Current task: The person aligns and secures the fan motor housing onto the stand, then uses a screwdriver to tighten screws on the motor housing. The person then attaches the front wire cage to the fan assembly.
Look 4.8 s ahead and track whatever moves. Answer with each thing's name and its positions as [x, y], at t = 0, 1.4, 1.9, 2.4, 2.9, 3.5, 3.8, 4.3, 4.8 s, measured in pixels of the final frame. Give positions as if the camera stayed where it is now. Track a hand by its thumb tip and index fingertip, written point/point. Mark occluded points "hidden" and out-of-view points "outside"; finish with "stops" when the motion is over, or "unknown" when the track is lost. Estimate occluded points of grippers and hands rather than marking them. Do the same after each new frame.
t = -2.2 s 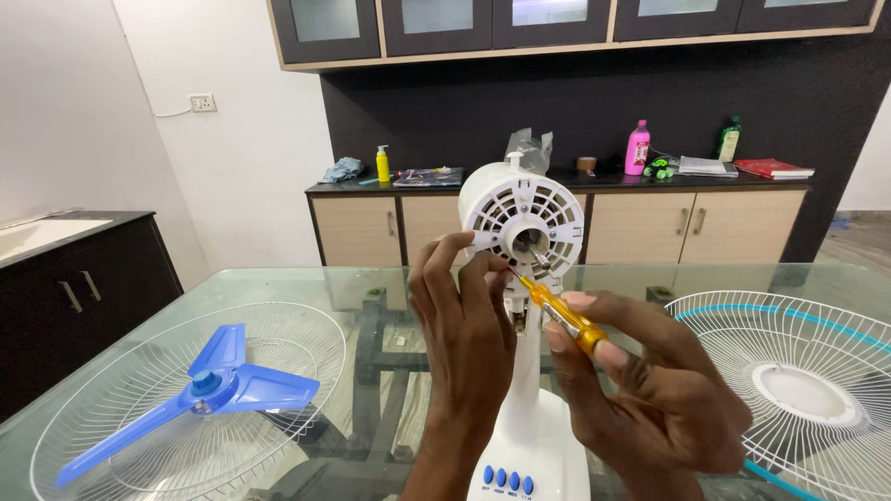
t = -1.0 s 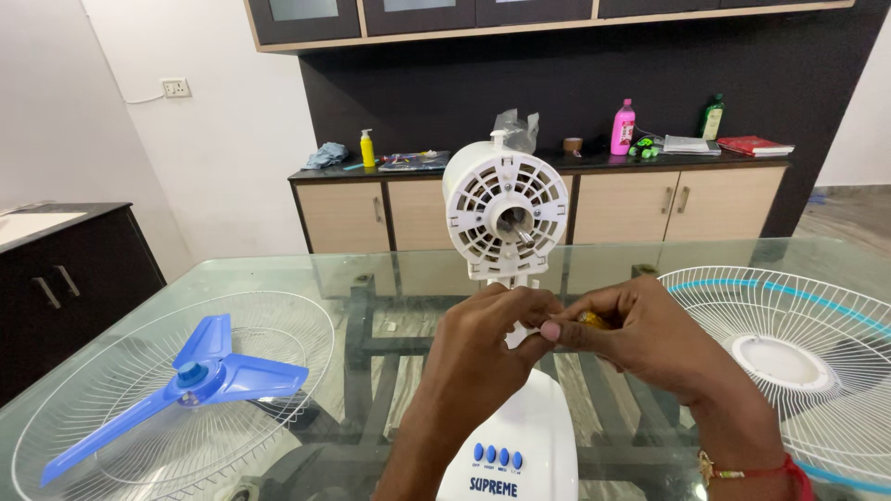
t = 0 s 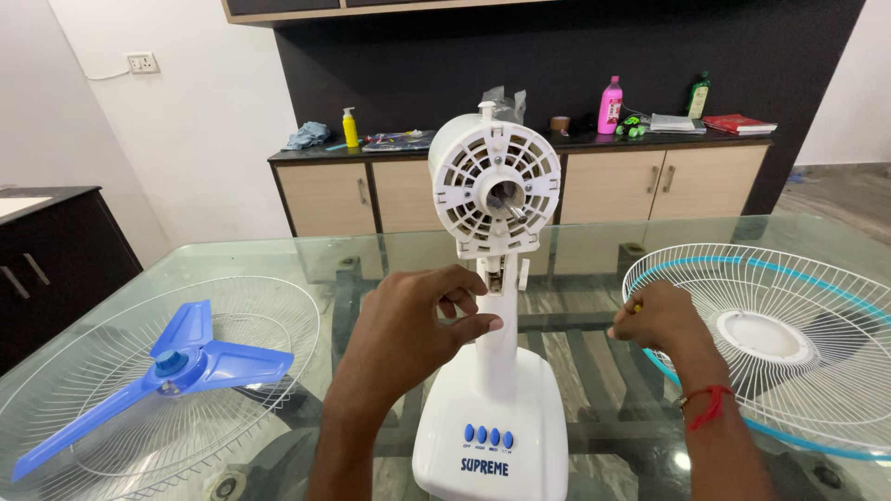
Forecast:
yellow screwdriver: [633, 308] hidden [629, 360] [602, 370] [589, 382] stops
white fan stand with motor housing: [497, 299] [497, 299] [497, 299] [497, 299] [492, 299] [493, 293] [488, 281] [485, 287] [485, 287]
left hand: [495, 328]/[479, 298] [492, 378]/[487, 320] [490, 365]/[477, 315] [488, 355]/[463, 301] [489, 346]/[464, 292] [497, 321]/[474, 304] [496, 310]/[469, 283] [285, 303]/[230, 285] [91, 449]/outside
right hand: [612, 332]/[624, 329] [620, 353]/[626, 344] [600, 329]/[605, 302] [579, 365]/[590, 339] [523, 342]/[523, 303] [499, 301]/[500, 285] [497, 288]/[500, 272] [498, 277]/[507, 269] [485, 284]/[492, 273]

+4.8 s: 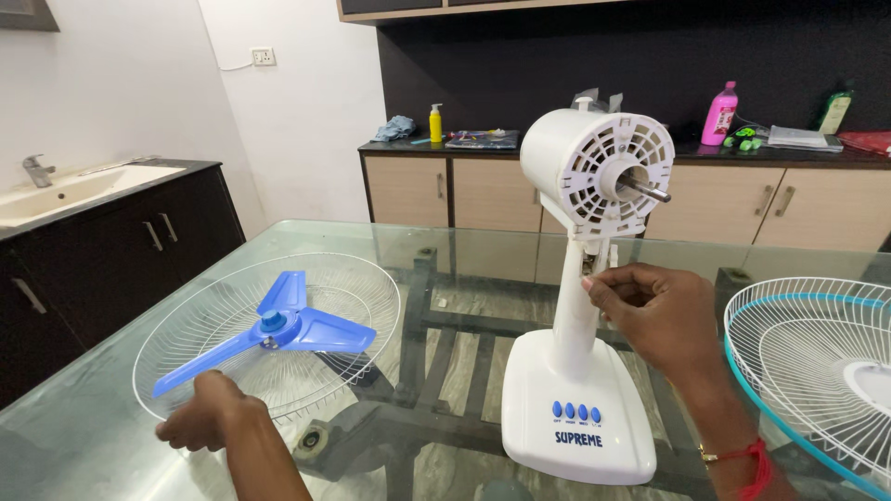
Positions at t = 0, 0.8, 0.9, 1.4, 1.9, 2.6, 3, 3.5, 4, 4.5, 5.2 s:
white wire fan grille: [270, 341] [315, 333] [330, 337] [370, 350] [383, 357] [382, 353] stops
blue three-blade fan propeller: [274, 324] [274, 324] [274, 324] [274, 324] [274, 324] [363, 329] [313, 290] [157, 369] [161, 405] [173, 410] [173, 410]
left hand: [215, 385]/[171, 421] [239, 396]/[231, 397] [243, 399]/[240, 402] [251, 404]/[251, 401] [341, 341]/[306, 329] [406, 349]/[358, 312] [360, 318]/[299, 267] [205, 379]/[111, 369] [207, 404]/[123, 411] [295, 334]/[244, 316] [404, 363]/[390, 338]
right hand: [589, 288]/[596, 278] [498, 345]/[501, 340] [487, 361]/[493, 348] [481, 411]/[473, 389] [492, 407]/[501, 399] [492, 406]/[493, 391] [486, 406]/[491, 390] stops

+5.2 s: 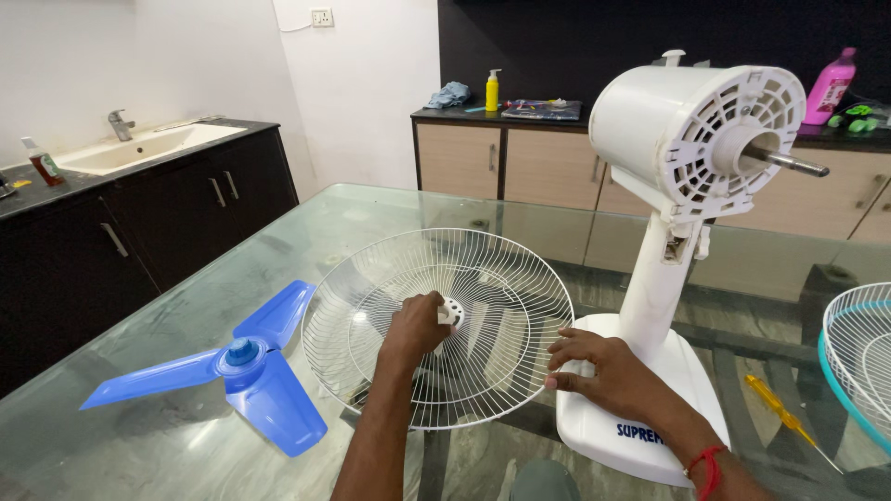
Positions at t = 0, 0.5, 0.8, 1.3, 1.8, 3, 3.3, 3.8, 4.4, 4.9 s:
white wire fan grille: [439, 319] [440, 317] [440, 317] [440, 317] [440, 317] [443, 311] [432, 290] [412, 223] [431, 154] [604, 87]
white plastic ring nut: [443, 310] [435, 303] [443, 345] [558, 364] [573, 485] [569, 487] [569, 487] [569, 487] hidden hidden
left hand: [458, 335]/[444, 309] [445, 328]/[436, 272] [430, 380]/[457, 311] [547, 401]/[570, 310] [439, 320]/[411, 268] [304, 328]/[299, 336] [276, 322]/[280, 321] [244, 287]/[248, 318] [247, 248]/[262, 274] [352, 178]/[372, 231]
right hand: [546, 386]/[550, 373] [543, 387]/[548, 358] [544, 384]/[551, 348] [567, 363]/[556, 336] [575, 471]/[574, 453] [554, 359]/[562, 375] [566, 341]/[560, 351] [599, 301]/[598, 260] [723, 263]/[731, 212] outside

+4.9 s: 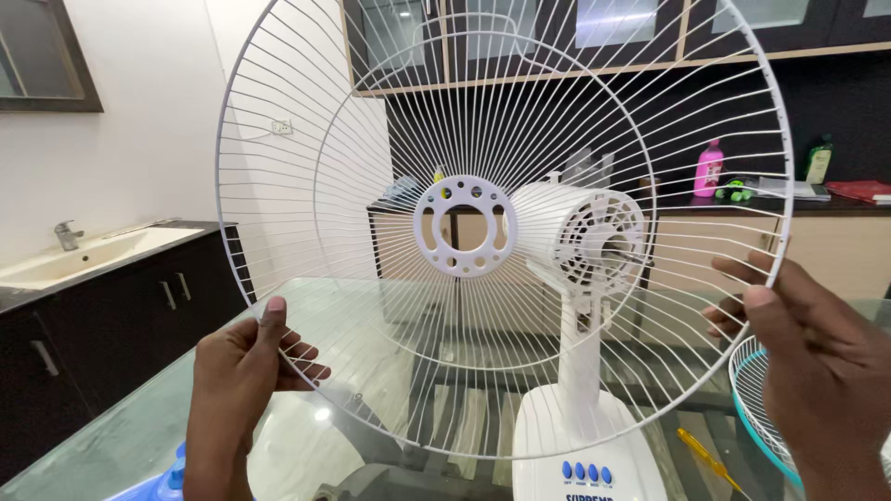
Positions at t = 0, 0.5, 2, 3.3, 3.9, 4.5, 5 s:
white wire fan grille: [465, 227] [556, 224] [608, 245] [589, 243] stops
left hand: [276, 301]/[298, 344] [353, 288]/[379, 325] [432, 328]/[450, 281] [424, 340]/[425, 289] [408, 332]/[411, 286] [415, 336]/[413, 288] [417, 332]/[416, 287]
right hand: [758, 285]/[751, 243] [874, 261]/[871, 239] [821, 293]/[837, 258] [582, 401]/[585, 370] [624, 368]/[619, 363] [870, 301]/[844, 290] [816, 299]/[834, 275]

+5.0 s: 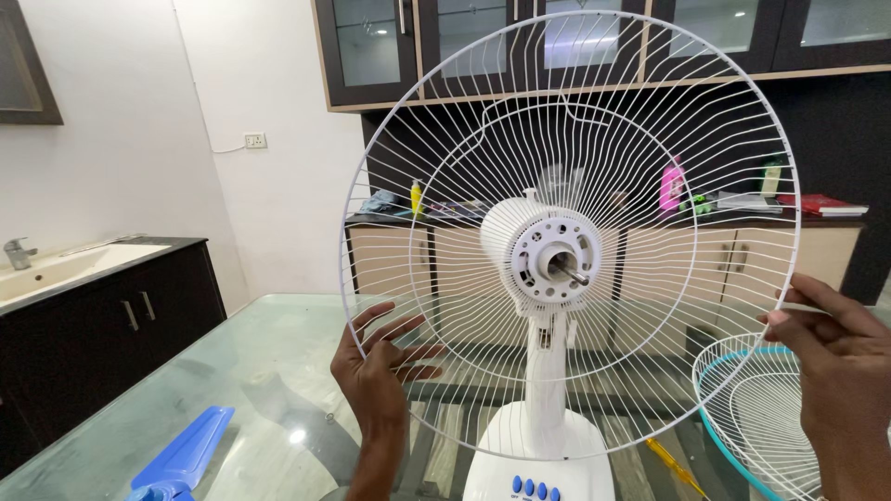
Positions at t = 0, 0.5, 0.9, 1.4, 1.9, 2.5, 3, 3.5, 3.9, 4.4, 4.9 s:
left hand: [393, 349]/[392, 303] [392, 335]/[391, 293] [400, 345]/[398, 300] [367, 325]/[398, 311] [379, 309]/[395, 284] [406, 378]/[401, 308] [400, 370]/[394, 300] [399, 366]/[395, 311] [393, 369]/[388, 305] [382, 358]/[348, 274] [328, 303]/[300, 303]
right hand: [776, 312]/[792, 288] [774, 327]/[794, 290] [783, 313]/[800, 287] [774, 312]/[804, 280] [771, 296]/[774, 294] [773, 290]/[783, 285] [752, 305]/[761, 295] [756, 295]/[765, 288] [742, 303]/[746, 299] [766, 294]/[786, 286] [587, 363]/[590, 345]

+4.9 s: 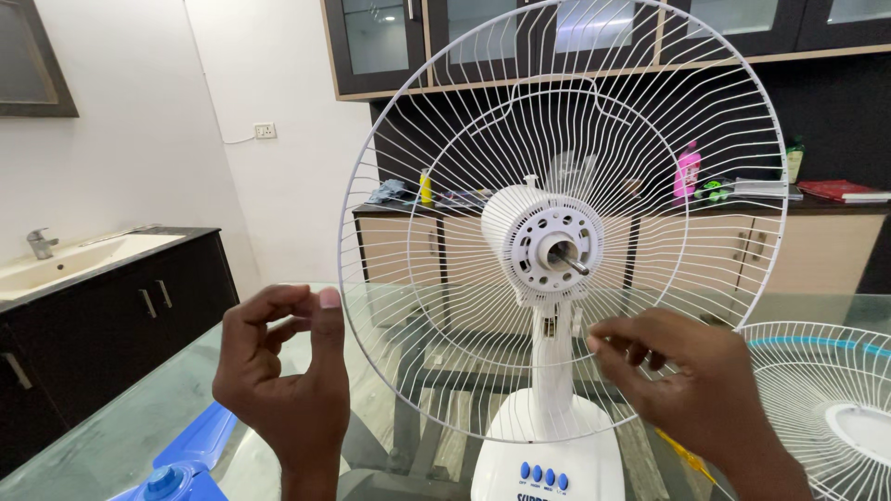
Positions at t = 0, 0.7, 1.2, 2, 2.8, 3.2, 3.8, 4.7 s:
white plastic ring nut: hidden hidden hidden [610, 350] [598, 273] [581, 264] [561, 257] [563, 262]
left hand: [329, 292]/[302, 292] [385, 314]/[371, 309] [386, 315]/[373, 311] [443, 299]/[430, 292] [563, 333]/[541, 272] [573, 342]/[550, 259] [563, 336]/[524, 256] [562, 339]/[530, 260]
right hand: [591, 351]/[594, 333] outside outside [609, 388]/[600, 316] [589, 303]/[629, 257] [574, 298]/[610, 254] [569, 303]/[622, 246] [575, 309]/[623, 254]

